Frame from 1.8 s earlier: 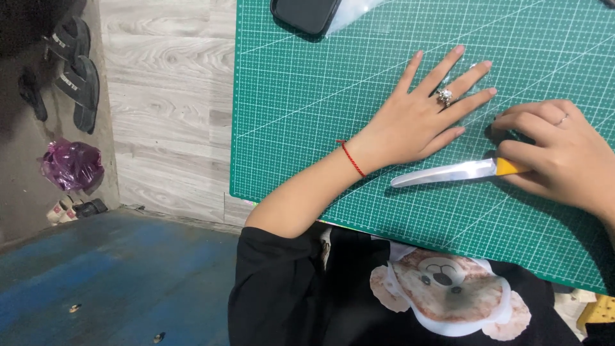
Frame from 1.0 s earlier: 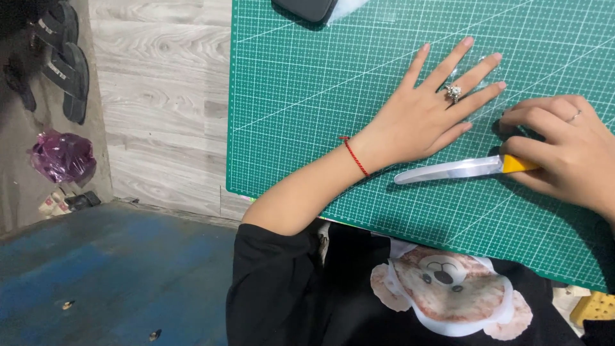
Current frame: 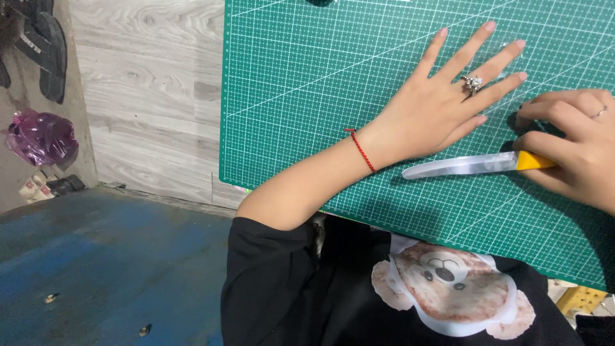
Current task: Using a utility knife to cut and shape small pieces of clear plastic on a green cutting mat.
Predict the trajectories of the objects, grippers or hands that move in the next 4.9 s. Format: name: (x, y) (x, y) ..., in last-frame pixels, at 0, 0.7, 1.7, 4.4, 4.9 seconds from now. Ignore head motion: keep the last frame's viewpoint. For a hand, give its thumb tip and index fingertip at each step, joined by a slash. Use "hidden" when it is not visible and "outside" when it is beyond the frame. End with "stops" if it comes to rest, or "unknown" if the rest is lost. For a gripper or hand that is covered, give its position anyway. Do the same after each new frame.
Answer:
small clear plastic piece: (493, 63) (493, 63) (493, 63) (507, 99) (507, 98)
left hand: (487, 117)/(528, 72) (485, 118)/(526, 73) (487, 117)/(527, 72) (497, 111)/(525, 75) (494, 107)/(527, 73)

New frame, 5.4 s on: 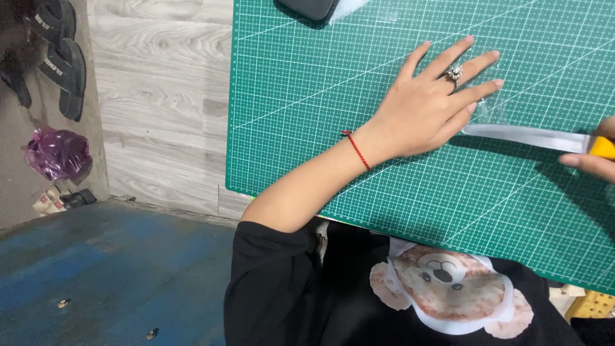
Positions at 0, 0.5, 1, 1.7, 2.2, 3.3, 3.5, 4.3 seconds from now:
yellow-handled knife: (588, 144) (576, 137) (567, 130) (566, 125) (561, 127) (589, 129) (610, 89) (588, 151)
small clear plastic piece: (486, 102) (485, 100) (485, 100) (483, 100) (484, 100) (484, 98) (485, 100) (473, 99)
left hand: (475, 106)/(499, 83) (474, 103)/(498, 80) (474, 104)/(498, 81) (476, 105)/(501, 80) (474, 107)/(499, 80) (478, 120)/(497, 84) (477, 114)/(495, 88) (476, 100)/(486, 92)
right hand: (560, 160)/(585, 147) (554, 155)/(579, 145) (544, 150)/(567, 133) (543, 143)/(568, 131) (543, 145)/(566, 120) (581, 139)/(588, 119) (584, 147)/(587, 128) (579, 166)/(577, 135)

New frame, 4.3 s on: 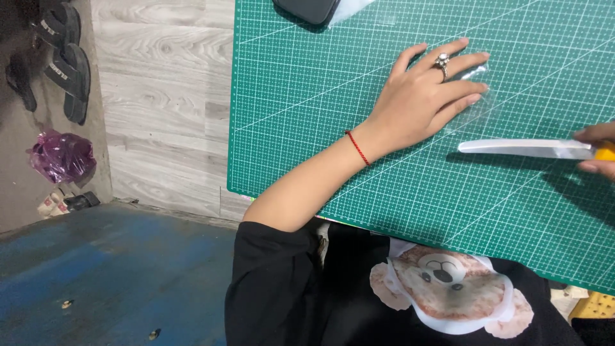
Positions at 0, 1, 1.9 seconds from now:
yellow-handled knife: (588, 151) (572, 139) (563, 140)
right hand: (579, 166)/(576, 135) (562, 153)/(558, 136) (556, 155)/(556, 130)

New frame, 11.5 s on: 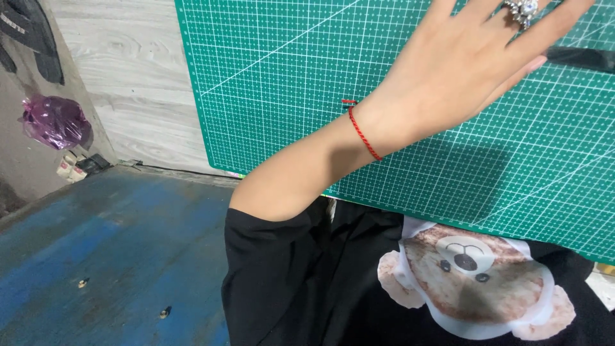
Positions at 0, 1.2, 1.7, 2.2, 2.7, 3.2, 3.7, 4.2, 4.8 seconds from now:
small clear plastic piece: hidden (572, 8) outside outside outside outside outside outside outside
left hand: (541, 48)/outside (553, 51)/outside (548, 58)/outside (564, 53)/outside outside outside (596, 56)/outside outside outside

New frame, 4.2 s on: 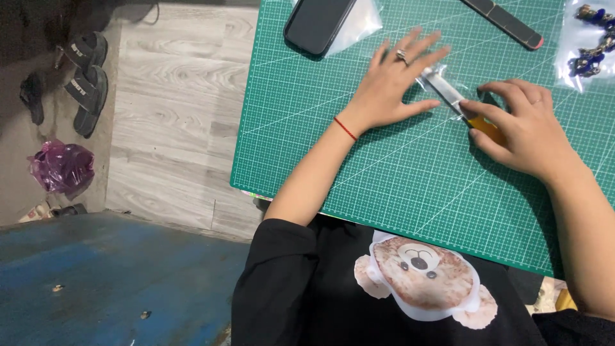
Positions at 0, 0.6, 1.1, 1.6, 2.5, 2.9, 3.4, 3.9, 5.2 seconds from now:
yellow-handled knife: (470, 117) (477, 118) (495, 115) (504, 106) stops
small clear plastic piece: (442, 92) (449, 95) (419, 76) (433, 155) (436, 127) (440, 121) (428, 140) (429, 137) (433, 129)
left hand: (442, 105)/(448, 48) (443, 105)/(450, 52) (419, 59)/(426, 57) (435, 130)/(420, 136) (428, 124)/(427, 74) (430, 112)/(429, 66) (419, 125)/(431, 61) (417, 121)/(427, 60) (435, 139)/(442, 64)
right hand: (473, 133)/(464, 104) (478, 136)/(467, 112) (505, 139)/(493, 113) (461, 148)/(463, 133) (443, 159)/(436, 135) (451, 152)/(439, 134) (441, 172)/(425, 156) (446, 167)/(436, 143) (441, 162)/(447, 130)

